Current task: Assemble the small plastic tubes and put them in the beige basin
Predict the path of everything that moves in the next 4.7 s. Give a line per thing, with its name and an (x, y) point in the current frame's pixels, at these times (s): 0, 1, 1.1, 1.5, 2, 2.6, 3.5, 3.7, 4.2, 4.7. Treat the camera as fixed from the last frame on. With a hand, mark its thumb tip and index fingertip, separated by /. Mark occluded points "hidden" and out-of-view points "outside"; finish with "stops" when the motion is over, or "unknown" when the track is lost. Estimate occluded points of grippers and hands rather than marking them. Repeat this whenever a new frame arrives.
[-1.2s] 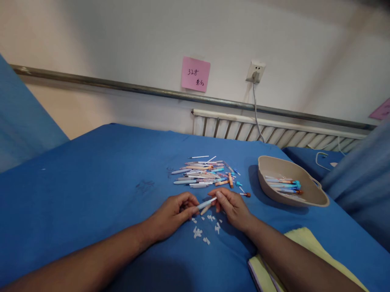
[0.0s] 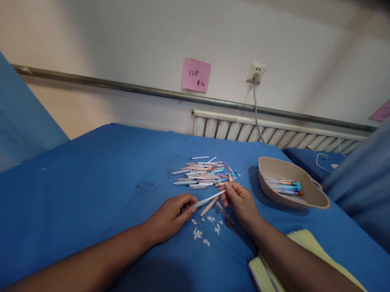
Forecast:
light blue pen barrel: (200, 203) (200, 196) (201, 196) (200, 196) (200, 196) (200, 196) (201, 196) (200, 194) (194, 187) (194, 187)
white pen refill: (215, 195) (224, 185) (225, 185) (227, 182) (224, 183) (219, 184) (219, 188) (219, 188) (216, 186) (214, 188)
translucent gray pen tube: hidden (202, 191) (203, 191) (202, 190) (202, 190) (202, 189) (200, 199) stops
left hand: (197, 207)/(199, 210) (199, 199)/(203, 196) (199, 198)/(203, 196) (199, 199)/(203, 194) (199, 199)/(203, 195) (198, 199)/(203, 194) (200, 199)/(204, 199) (199, 196)/(201, 196) (194, 189)/(195, 189) (195, 189)/(196, 190)
right hand: (227, 185)/(220, 192) (235, 177)/(231, 177) (235, 178)/(231, 177) (232, 178)/(230, 181) (230, 180)/(228, 182) (226, 182)/(223, 184) (226, 184)/(224, 187) (227, 184)/(225, 186) (224, 184)/(222, 186) (221, 185)/(219, 186)

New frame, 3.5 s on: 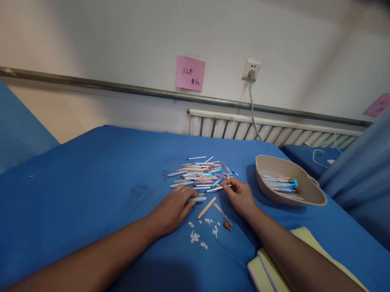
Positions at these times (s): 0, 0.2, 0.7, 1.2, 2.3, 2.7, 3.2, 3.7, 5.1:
light blue pen barrel: (197, 199) (196, 197) (190, 189) (190, 190) (189, 190) (188, 190) (187, 191) (182, 187) (189, 190)
white pen refill: (216, 189) (216, 189) (213, 188) (211, 189) (209, 192) (207, 192) (208, 193) (208, 193) (210, 190)
left hand: (196, 202)/(200, 201) (195, 199)/(197, 199) (190, 192)/(192, 192) (191, 192)/(192, 192) (190, 195)/(191, 197) (191, 193)/(190, 197) (194, 194)/(191, 198) (190, 189)/(193, 187) (189, 192)/(189, 200)
right hand: (223, 186)/(221, 188) (224, 185)/(222, 187) (221, 185)/(219, 187) (218, 187)/(216, 187) (216, 191)/(213, 190) (216, 191)/(213, 190) (215, 192)/(212, 192) (216, 193)/(213, 193) (220, 191)/(217, 190)

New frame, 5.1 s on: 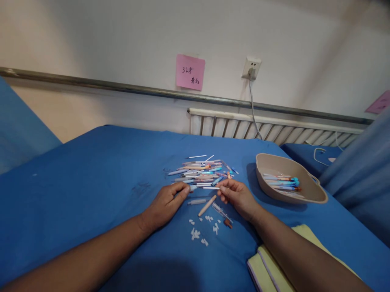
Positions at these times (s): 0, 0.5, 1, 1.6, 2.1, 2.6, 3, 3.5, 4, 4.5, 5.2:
light blue pen barrel: (190, 188) (188, 197) (197, 199) (195, 186) (196, 188) (196, 190) (195, 190) (196, 190) stops
white pen refill: (211, 188) (206, 194) (211, 194) (199, 178) (201, 180) (201, 181) (201, 181) (202, 182) (204, 183) stops
left hand: (190, 190)/(190, 198) (196, 198)/(198, 201) (204, 202)/(205, 208) (199, 190)/(199, 191) (199, 193)/(199, 196) (199, 192)/(201, 195) (199, 193)/(200, 196) (201, 193)/(201, 196) (202, 194)/(202, 198) stops
right hand: (220, 188)/(217, 188) (216, 193)/(211, 192) (238, 189)/(211, 177) (226, 184)/(225, 185) (221, 197)/(221, 201) (222, 200)/(220, 202) (239, 173)/(236, 177) (229, 183)/(225, 178) (228, 191)/(221, 183) (226, 191)/(223, 188) (225, 186)/(226, 186)

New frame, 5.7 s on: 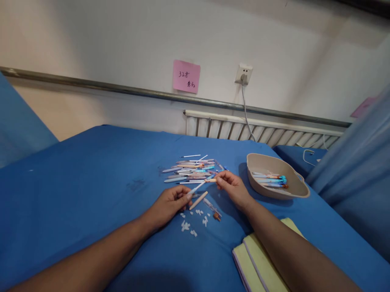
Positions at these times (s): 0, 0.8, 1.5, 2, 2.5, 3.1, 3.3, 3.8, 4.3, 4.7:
light blue pen barrel: (191, 192) (190, 197) (192, 197) (194, 195) (189, 196) (193, 201) (189, 190) (186, 190) (189, 200) (191, 202)
short orange pen sleeve: (211, 180) (205, 191) (207, 194) (209, 192) (209, 192) (204, 196) (199, 180) (195, 180) (204, 192) (208, 195)
pen plunger with brown top: hidden hidden (236, 191) (236, 191) (236, 191) (234, 191) (234, 191) (233, 191) (226, 184) (219, 192)
left hand: (195, 196)/(194, 198) (194, 199)/(195, 202) (191, 190)/(196, 196) (193, 193)/(192, 198) (195, 200)/(193, 191) (197, 203)/(199, 203) (193, 194)/(190, 193) (190, 193)/(187, 191) (196, 206)/(194, 202) (197, 206)/(198, 204)
right hand: (217, 179)/(216, 181) (210, 190)/(206, 190) (205, 197)/(200, 196) (206, 194)/(202, 194) (207, 195)/(202, 194) (210, 192)/(209, 178) (233, 171)/(229, 167) (234, 187)/(231, 185) (229, 189)/(227, 188) (225, 192)/(221, 193)

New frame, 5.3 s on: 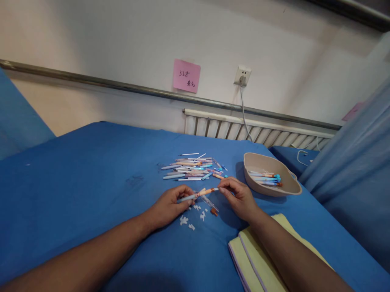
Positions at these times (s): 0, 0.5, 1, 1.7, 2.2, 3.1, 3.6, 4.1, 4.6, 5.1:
light blue pen barrel: (189, 198) (188, 198) (190, 200) (195, 198) (211, 185) (267, 167) (269, 167) (269, 168) hidden hidden
short orange pen sleeve: (206, 192) (206, 193) (208, 195) (209, 195) (219, 176) (277, 167) hidden hidden hidden hidden
pen plunger with brown top: (218, 190) (217, 190) (218, 193) (216, 192) (225, 171) (286, 165) (282, 175) (280, 174) (279, 179) (279, 179)
left hand: (195, 202)/(196, 200) (196, 201)/(196, 201) (195, 202)/(200, 204) (201, 200)/(204, 202) (216, 187)/(217, 188) (267, 172)/(265, 171) (263, 180)/(261, 176) (262, 177)/(261, 174) (240, 161)/(236, 162) (187, 176)/(186, 176)
right hand: (222, 189)/(219, 190) (223, 191)/(217, 192) (220, 191)/(219, 186) (218, 190)/(213, 179) (248, 168)/(231, 163) (214, 197)/(208, 193) (212, 198)/(205, 191) (212, 197)/(207, 189) (216, 195)/(212, 196) (222, 185)/(220, 186)

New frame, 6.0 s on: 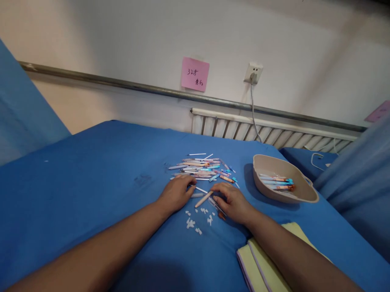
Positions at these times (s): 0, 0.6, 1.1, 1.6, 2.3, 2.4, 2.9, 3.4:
white pen refill: (200, 190) (201, 190) (200, 188) (199, 184) (199, 183) (200, 182) (215, 191) (219, 185)
left hand: (195, 187)/(197, 186) (196, 186)/(199, 185) (192, 186)/(195, 185) (194, 186)/(191, 188) (190, 184)/(193, 187) (192, 184)/(194, 186) (206, 196)/(207, 198) (201, 192)/(204, 190)
right hand: (217, 199)/(210, 192) (216, 197)/(212, 197) (216, 196)/(211, 196) (216, 196)/(211, 196) (216, 196)/(212, 195) (216, 195)/(212, 195) (215, 192)/(211, 192) (227, 178)/(221, 182)

